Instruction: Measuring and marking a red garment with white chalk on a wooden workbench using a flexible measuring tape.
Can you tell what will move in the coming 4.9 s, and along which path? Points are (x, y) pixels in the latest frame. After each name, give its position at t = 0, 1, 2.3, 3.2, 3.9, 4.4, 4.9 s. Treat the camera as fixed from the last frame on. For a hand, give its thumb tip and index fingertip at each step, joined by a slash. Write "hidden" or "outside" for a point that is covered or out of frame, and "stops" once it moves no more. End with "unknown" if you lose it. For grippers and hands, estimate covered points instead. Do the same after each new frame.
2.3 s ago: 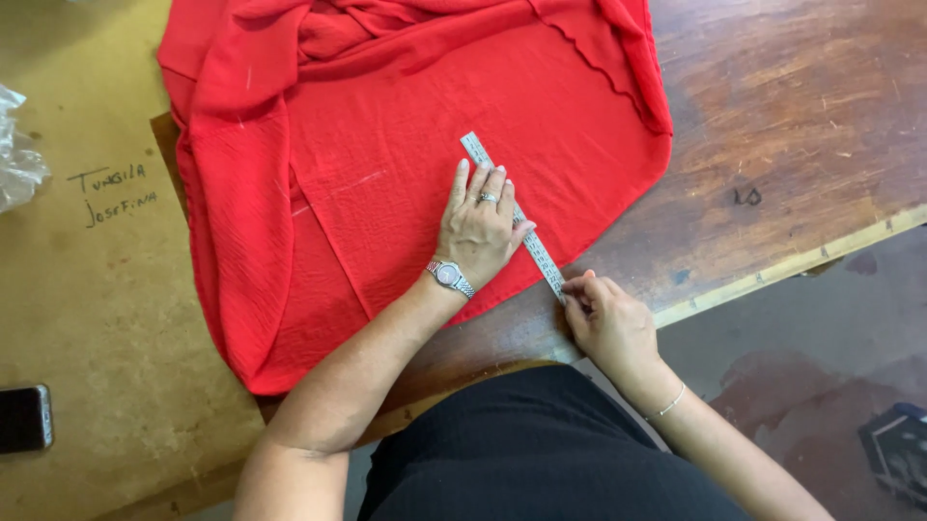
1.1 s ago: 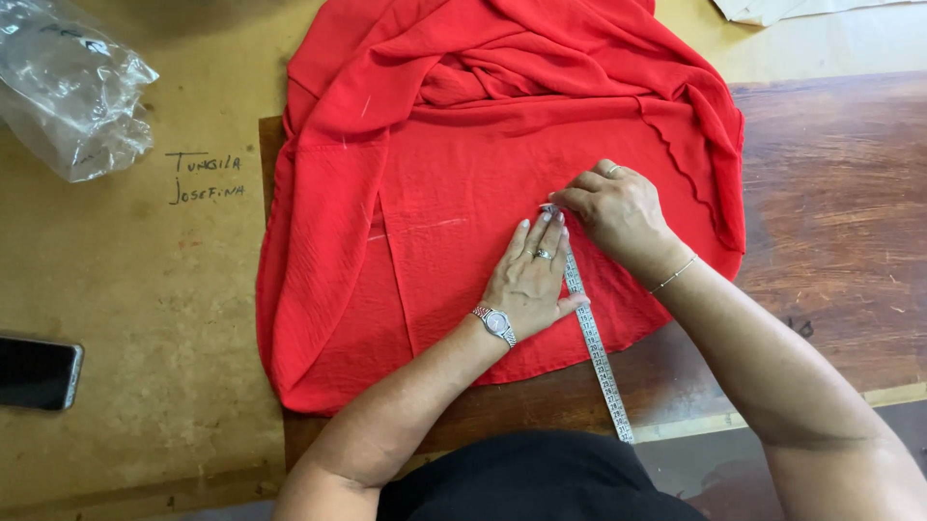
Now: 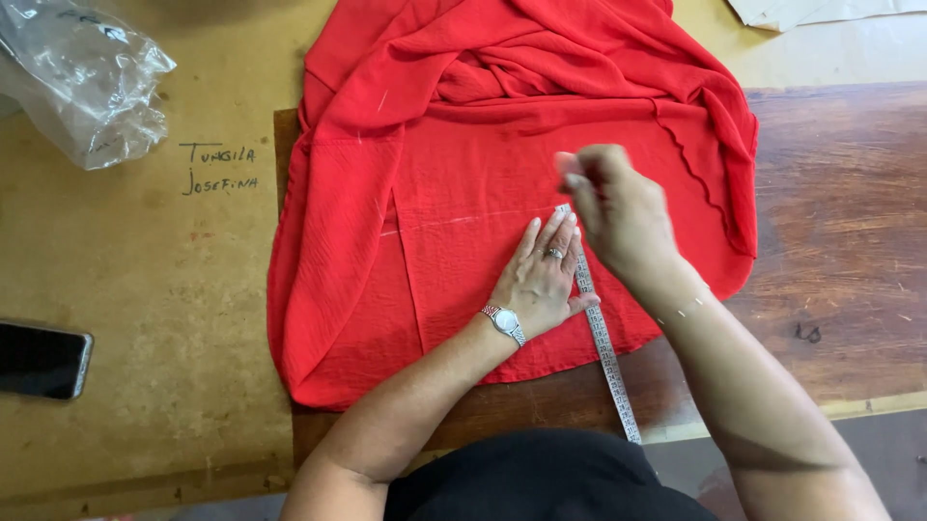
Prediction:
red garment: (500, 188) (427, 217) (439, 215) (437, 230) stops
white measuring tape: (597, 321) (769, 268) (693, 178) (638, 512) (551, 354) (553, 349) (553, 344)
pinkish tailor's chalk: (565, 162) hidden (723, 192) (656, 453) (592, 398) (594, 394) (594, 391)
left hand: (600, 298)/(578, 232) (366, 346)/(306, 280) (555, 205)/(543, 142) (646, 499)/(652, 493) (534, 263)/(545, 228) (550, 363)/(555, 323) (556, 354)/(557, 313)
right hand: (568, 180)/(572, 166) (784, 291)/(790, 277) (674, 214)/(699, 199) (652, 488)/(646, 488) (568, 431)/(576, 415) (569, 423)/(573, 401) (572, 419)/(575, 394)

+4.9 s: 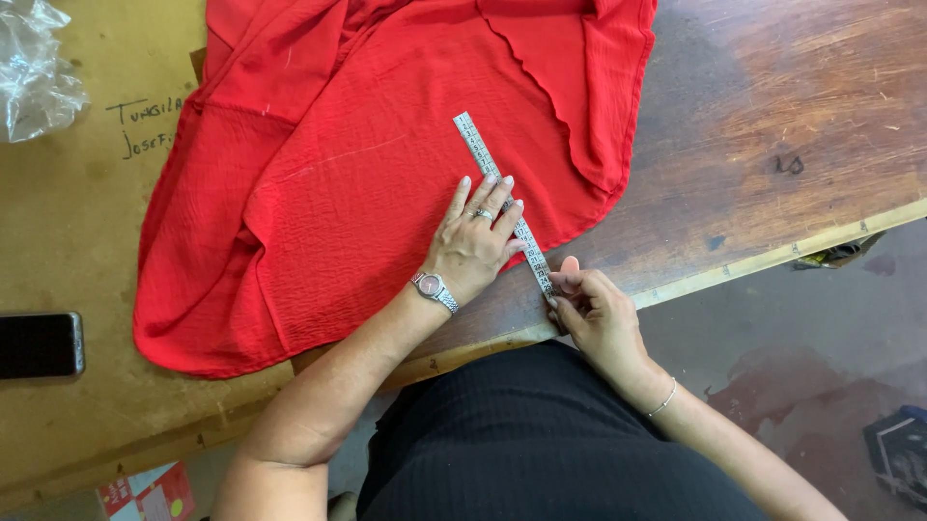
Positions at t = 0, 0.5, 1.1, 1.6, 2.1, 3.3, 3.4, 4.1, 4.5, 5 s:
white measuring tape: (521, 232) (524, 231) (517, 217) (518, 225) (517, 225) (519, 229) (520, 227) (508, 218) (497, 210) (508, 228)
pinkish tailor's chalk: (569, 266) (566, 262) (560, 266) (563, 286) (541, 172) (393, 137) (391, 114) (565, 230) (572, 242) (679, 4)
left hand: (528, 243)/(521, 202) (529, 244)/(519, 195) (532, 249)/(490, 157) (530, 247)/(485, 149) (529, 253)/(475, 142) (525, 251)/(481, 178) (524, 251)/(482, 155) (469, 137)/(474, 135) (456, 148)/(460, 131) (456, 151)/(482, 88)
right hand: (553, 299)/(550, 274) (549, 298)/(546, 272) (543, 303)/(548, 287) (563, 322)/(564, 309) (545, 183)/(536, 147) (402, 127)/(411, 137) (409, 113)/(403, 109) (540, 274)/(549, 247) (553, 281)/(554, 260) (642, 56)/(653, 29)

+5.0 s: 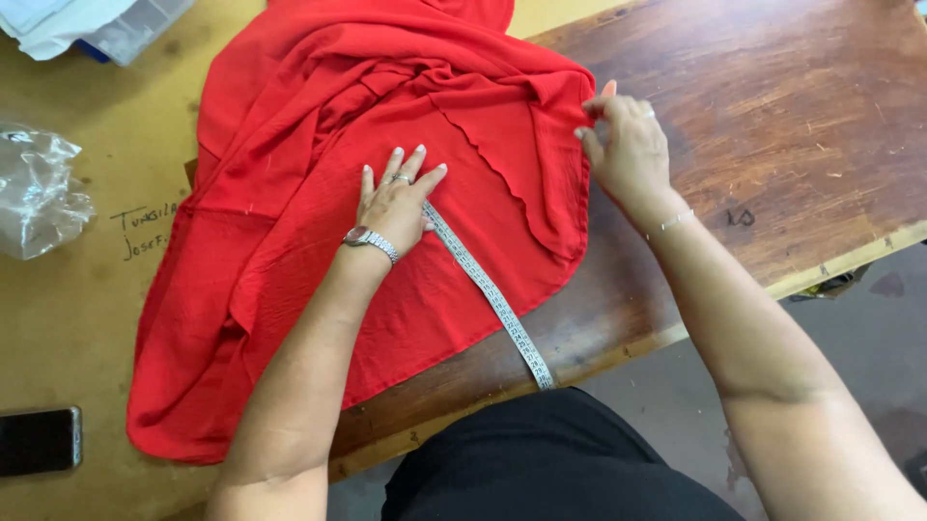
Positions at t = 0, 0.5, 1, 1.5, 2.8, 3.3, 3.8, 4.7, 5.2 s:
red garment: (362, 210) (367, 196) (379, 202) (392, 202) (393, 212) stops
white measuring tape: (488, 292) (488, 292) (488, 292) (488, 292) (475, 278) (511, 293) (539, 247) stops
pinkish tailor's chalk: (608, 90) (643, 58) (581, 65) (516, 72) (527, 305) (540, 297) (633, 303) (622, 296) (621, 295)
left hand: (425, 226)/(444, 170) (433, 232)/(421, 118) (429, 228)/(412, 161) (426, 226)/(413, 151) (457, 331)/(450, 299) (503, 286)/(515, 280) (504, 194)/(497, 200) (529, 220)/(514, 199) (527, 218)/(513, 199)
right hand: (584, 133)/(589, 111) (630, 83)/(628, 78) (622, 128)/(625, 119) (507, 134)/(504, 92) (512, 348)/(521, 325) (520, 345)/(535, 316) (613, 323)/(614, 315) (605, 319)/(601, 307) (603, 320)/(600, 306)

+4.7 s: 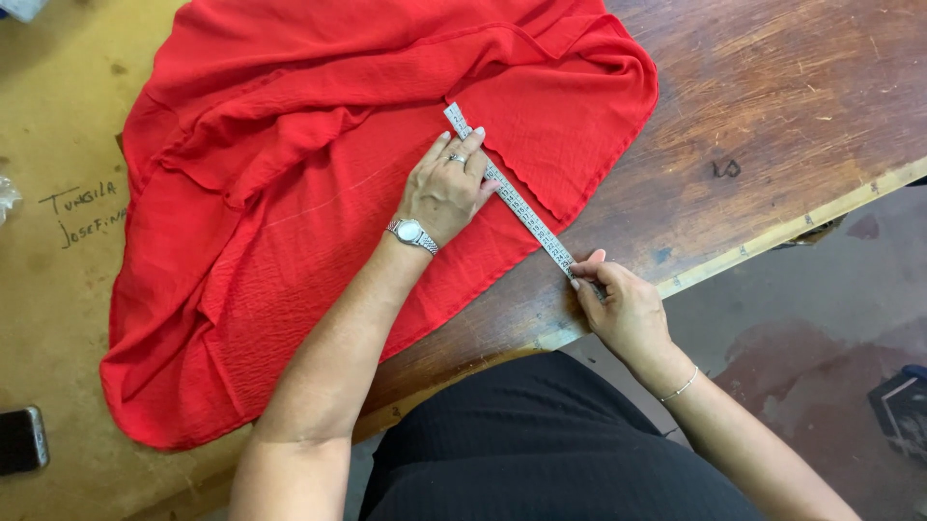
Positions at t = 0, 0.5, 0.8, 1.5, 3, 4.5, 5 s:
red garment: (355, 177) (355, 177) (355, 177) (355, 177) (355, 177) (319, 215) (372, 188)
white measuring tape: (517, 205) (517, 205) (514, 203) (524, 211) (515, 206) (512, 239) (658, 164)
pinkish tailor's chalk: (597, 258) (596, 257) (593, 258) (493, 141) (436, 109) (399, 130) (684, 13)
left hand: (498, 181)/(480, 158) (496, 179)/(479, 159) (493, 175)/(475, 161) (512, 208)/(472, 147) (507, 225)/(467, 144) (411, 262)/(384, 215) (414, 278)/(359, 241)
right hand: (579, 283)/(576, 271) (578, 284)/(574, 270) (577, 286)/(573, 271) (504, 141)/(497, 128) (445, 93)/(450, 98) (395, 164)/(405, 144) (645, 50)/(656, 36)

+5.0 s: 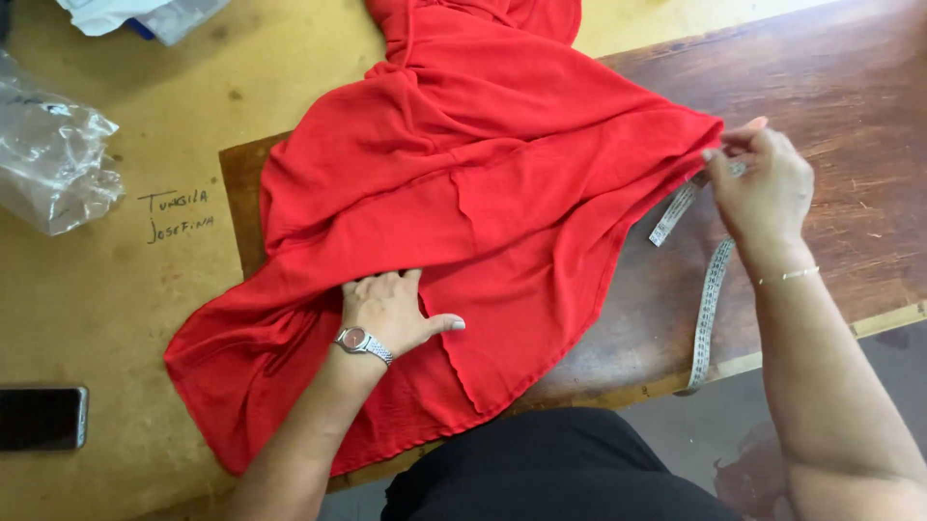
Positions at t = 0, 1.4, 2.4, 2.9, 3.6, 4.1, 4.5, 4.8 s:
red garment: (435, 232) (451, 208) (449, 226) stops
white measuring tape: (710, 253) (766, 246) (774, 281) (681, 299) (592, 414) (535, 331) stops
pinkish tailor's chalk: (753, 126) (686, 155) (707, 189) (661, 300) (656, 370) (602, 375) (582, 373) (576, 372)
left hand: (465, 324)/(416, 280) (513, 272)/(487, 204) (432, 260)/(388, 201) (525, 442)/(532, 347) (550, 412)/(563, 410) (483, 253)/(471, 250) (519, 310)/(515, 286) (536, 339)/(517, 300)
right hand: (712, 151)/(724, 141) (664, 188)/(675, 161) (666, 230)/(689, 195) (661, 358)/(641, 323) (652, 414)/(657, 397) (581, 406)/(590, 387) (565, 406)/(571, 384) (558, 409)/(563, 385)

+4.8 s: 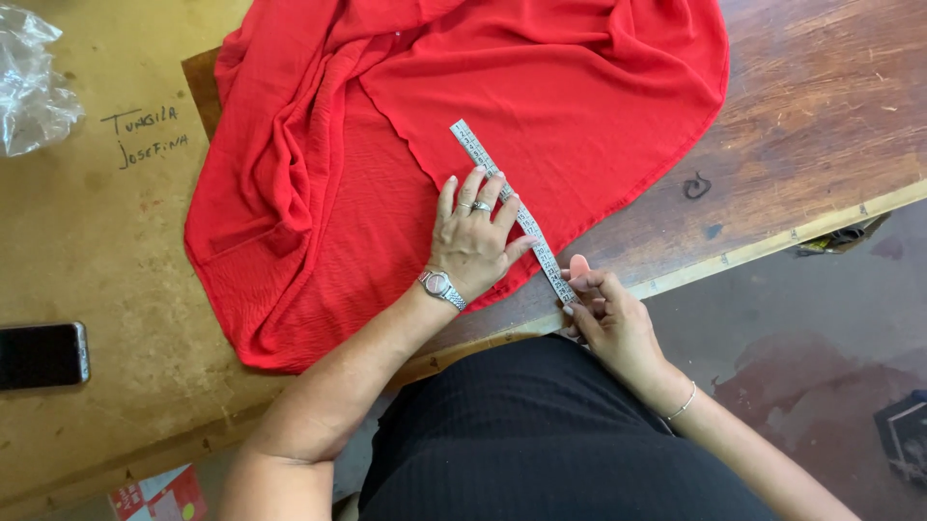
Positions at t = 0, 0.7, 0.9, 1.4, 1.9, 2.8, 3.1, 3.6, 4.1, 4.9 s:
red garment: (435, 145) (435, 145) (435, 145) (435, 145) (435, 145) (435, 145) (435, 145) (435, 145) (420, 153) (413, 149)
white measuring tape: (530, 229) (527, 233) (519, 223) (520, 226) (533, 246) (518, 224) (519, 222) (523, 226) (524, 240) (608, 185)
pinkish tailor's chalk: (579, 266) (577, 268) (579, 277) (512, 168) (411, 145) (443, 125) (464, 107) (567, 211) (603, 231) (682, 66)
left hand: (536, 237)/(515, 199) (533, 233)/(510, 179) (532, 237)/(500, 176) (535, 238)/(500, 173) (533, 232)/(502, 183) (528, 240)/(498, 175) (532, 241)/(500, 175) (530, 239)/(502, 171) (461, 288)/(419, 207) (476, 55)/(440, 8)
right hand: (562, 305)/(566, 281) (566, 309)/(562, 283) (573, 319)/(573, 296) (516, 170)/(514, 158) (419, 130)/(421, 138) (451, 112)/(457, 116) (476, 98)/(480, 104) (548, 260)/(550, 230) (594, 267)/(591, 252) (682, 110)/(666, 76)

